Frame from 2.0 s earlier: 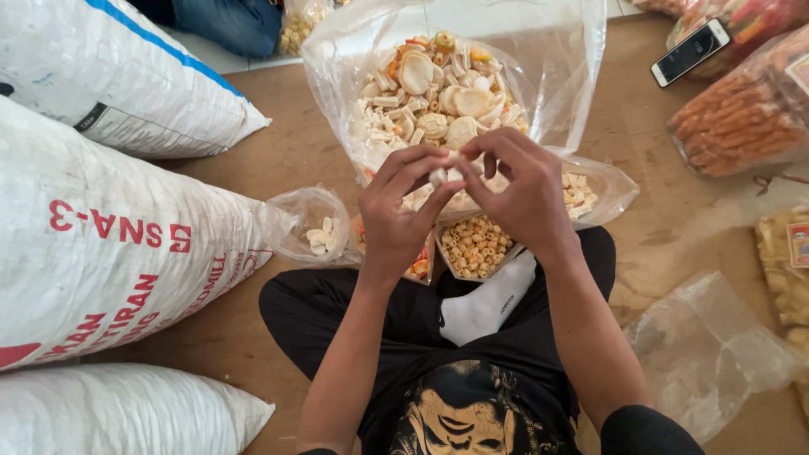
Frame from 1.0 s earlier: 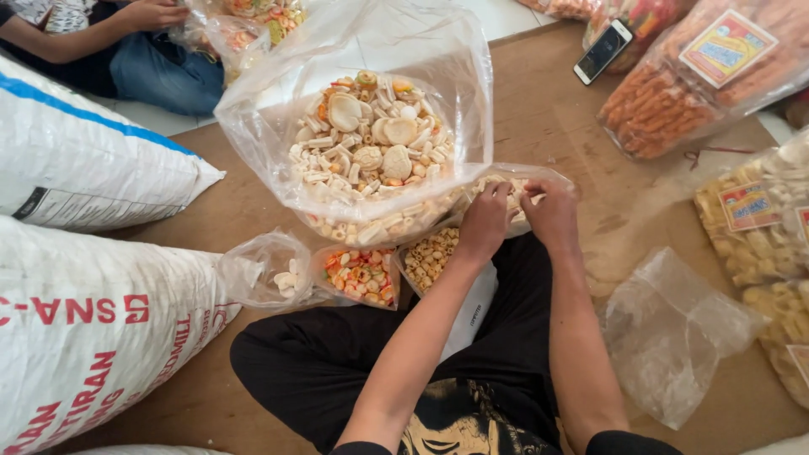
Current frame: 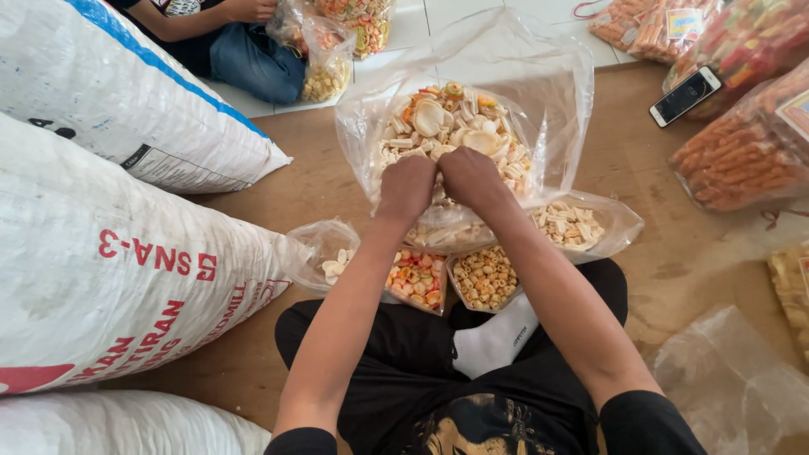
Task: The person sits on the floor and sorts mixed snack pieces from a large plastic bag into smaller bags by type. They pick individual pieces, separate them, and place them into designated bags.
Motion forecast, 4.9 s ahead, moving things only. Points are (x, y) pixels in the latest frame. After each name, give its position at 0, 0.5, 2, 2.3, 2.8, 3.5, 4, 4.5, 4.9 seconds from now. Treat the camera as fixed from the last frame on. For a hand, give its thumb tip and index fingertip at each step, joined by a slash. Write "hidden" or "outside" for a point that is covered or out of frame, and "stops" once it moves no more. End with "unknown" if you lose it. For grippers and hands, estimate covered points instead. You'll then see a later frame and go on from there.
pale stick cracker: hidden hidden hidden hidden hidden hidden (513, 194) (570, 260) hidden
left hand: (426, 185)/(428, 190) (433, 197)/(427, 193) (567, 238)/(560, 229) (564, 239)/(552, 238) (426, 169)/(429, 168) (422, 188)/(427, 170) (508, 211)/(500, 179) (568, 277)/(576, 255) (575, 245)/(578, 217)
right hand: (448, 187)/(450, 181) (444, 175)/(441, 174) (588, 240)/(592, 225) (607, 202)/(608, 190) (444, 179)/(446, 174) (441, 184)/(447, 170) (525, 221)/(537, 185) (581, 243)/(595, 225) (588, 246)/(597, 223)

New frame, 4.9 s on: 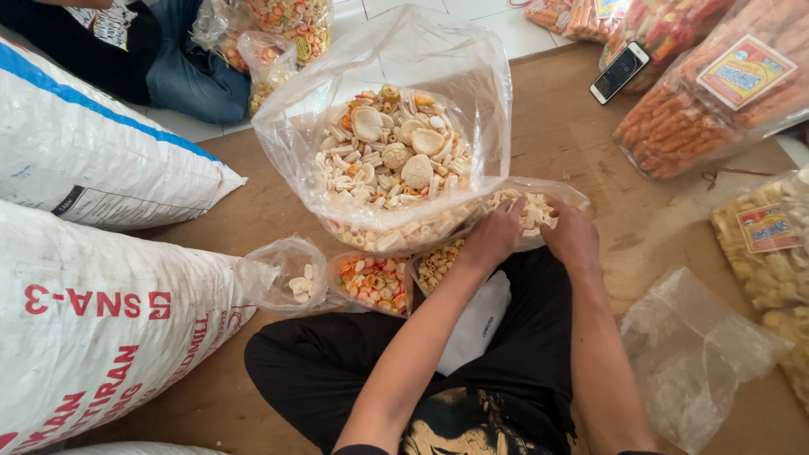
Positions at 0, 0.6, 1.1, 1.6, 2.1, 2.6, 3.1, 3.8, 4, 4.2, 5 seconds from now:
pale stick cracker: hidden hidden hidden (390, 158) (502, 203) (533, 213) (551, 214) hidden hidden hidden hidden
left hand: (526, 228)/(526, 200) (475, 221)/(482, 208) (370, 190)/(373, 186) (365, 197)/(367, 187) (375, 173)/(375, 149) (524, 251)/(524, 237) (527, 220)/(527, 197) (376, 196)/(383, 191) (367, 202)/(370, 206) (363, 203)/(368, 202) (361, 209)/(368, 204)
right hand: (541, 226)/(547, 203) (504, 174)/(511, 149) (393, 182)/(389, 177) (391, 170)/(390, 162) (500, 215)/(504, 196) (524, 217)/(526, 204) (539, 213)/(542, 196) (402, 192)/(391, 181) (384, 213)/(378, 208) (380, 224)/(376, 208) (379, 233)/(378, 224)

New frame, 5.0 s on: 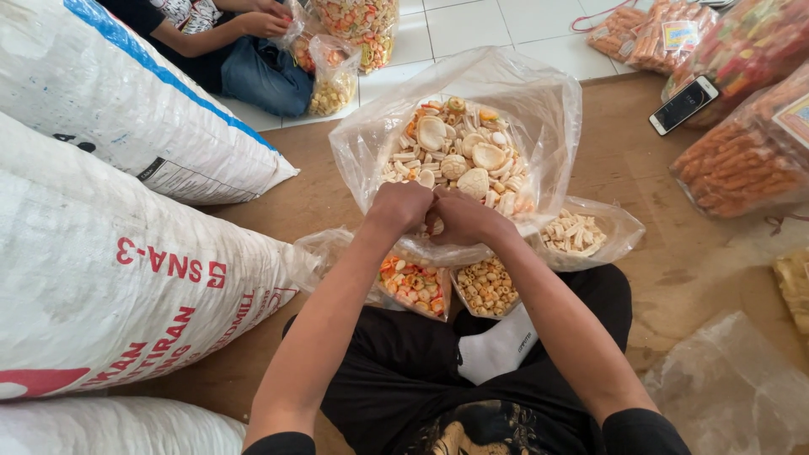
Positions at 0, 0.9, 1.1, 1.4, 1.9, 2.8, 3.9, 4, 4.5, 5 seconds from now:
left hand: (414, 220)/(421, 215) (420, 217)/(431, 217) (414, 218)/(422, 219) (415, 220)/(419, 221) (434, 222)/(431, 209) (471, 295)/(468, 289) (437, 198)/(442, 198) (435, 194)/(440, 197) (435, 179)/(440, 175) (531, 237)/(536, 228)
right hand: (431, 245)/(430, 236) (451, 212)/(454, 208) (450, 211)/(455, 207) (449, 210)/(455, 207) (461, 205)/(463, 189) (483, 286)/(484, 277) (457, 196)/(455, 191) (459, 200)/(458, 193) (465, 193)/(462, 185) (573, 211)/(580, 198)

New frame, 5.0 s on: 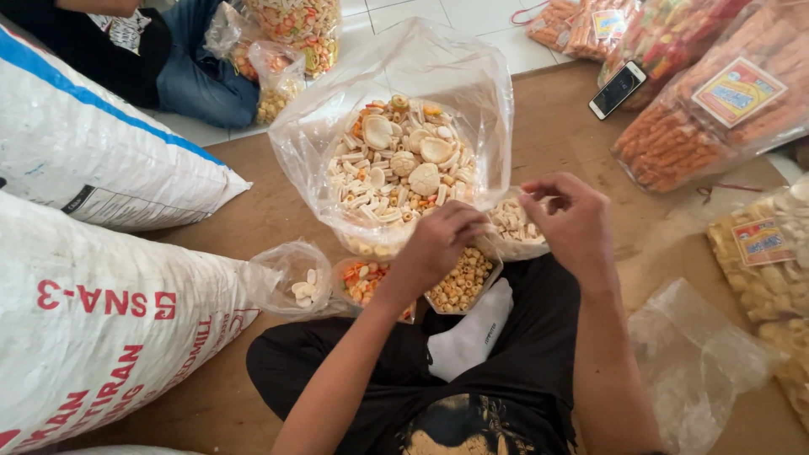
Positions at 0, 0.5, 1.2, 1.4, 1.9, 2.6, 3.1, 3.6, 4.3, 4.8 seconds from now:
pale stick cracker: hidden hidden hidden hidden hidden (467, 212) (527, 243) (527, 217) hidden hidden
pale stick cracker: hidden hidden hidden hidden hidden (488, 198) (545, 219) (542, 216) hidden hidden
left hand: (483, 231)/(487, 222) (525, 234)/(532, 233) (434, 208)/(451, 195) (356, 194)/(357, 187) (351, 203)/(351, 198) (460, 222)/(464, 203) (532, 248)/(526, 241) (527, 229)/(524, 224) (450, 197)/(466, 182) (376, 181)/(379, 180)
right hand: (522, 202)/(526, 188) (544, 221)/(542, 212) (505, 162)/(506, 149) (399, 195)/(393, 183) (376, 215)/(375, 206) (487, 214)/(490, 194) (537, 221)/(542, 220) (540, 223)/(546, 218) (498, 188)/(496, 170) (410, 191)/(409, 191)

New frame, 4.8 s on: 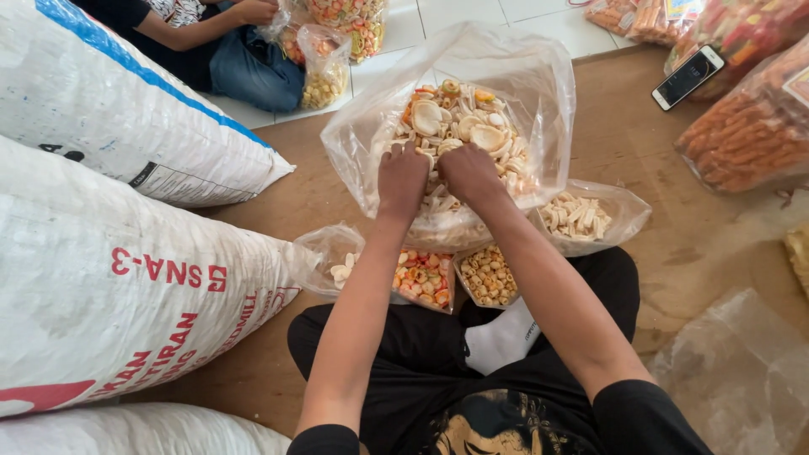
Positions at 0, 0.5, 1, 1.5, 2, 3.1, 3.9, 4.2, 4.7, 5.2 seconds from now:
pale stick cracker: hidden hidden (516, 202) (588, 234) (599, 230) hidden hidden hidden hidden hidden
pale stick cracker: hidden hidden hidden hidden hidden hidden (451, 190) (483, 196) (595, 190) (606, 230)
left hand: (416, 169)/(419, 168) (429, 164)/(422, 157) (486, 213)/(490, 196) (567, 251)/(571, 244) (582, 234)/(579, 213) (440, 184)/(449, 175) (420, 187)/(415, 181) (460, 185)/(457, 180) (580, 269)/(578, 247) (570, 232)/(564, 221)
right hand: (449, 181)/(449, 181) (453, 183)/(450, 175) (528, 212)/(528, 196) (590, 239)/(591, 227) (592, 232)/(594, 218) (453, 195)/(445, 179) (452, 198)/(446, 187) (491, 205)/(488, 190) (606, 196)/(609, 183) (600, 230)/(602, 219)

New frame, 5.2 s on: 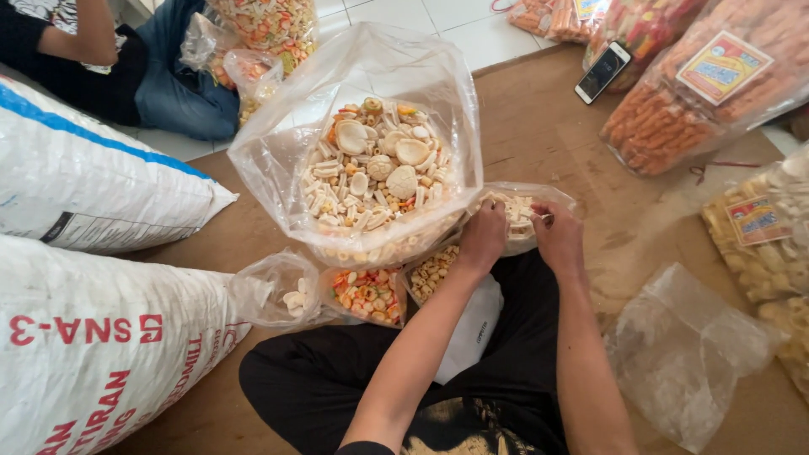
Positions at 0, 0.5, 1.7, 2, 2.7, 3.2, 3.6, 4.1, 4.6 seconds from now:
left hand: (505, 222)/(499, 212) (496, 229)/(504, 224) (491, 212)/(495, 212) (497, 233)/(499, 233) (500, 250)/(504, 245) (351, 171)/(360, 165) (334, 174)/(340, 175) (335, 165)/(335, 165) (336, 171)/(335, 164)
right hand: (532, 217)/(533, 206) (526, 227)/(523, 218) (516, 231)/(532, 185) (521, 223)/(528, 194) (522, 208)/(516, 187) (425, 176)/(405, 166) (361, 175)/(357, 174) (356, 176)/(355, 168) (354, 180)/(354, 172)

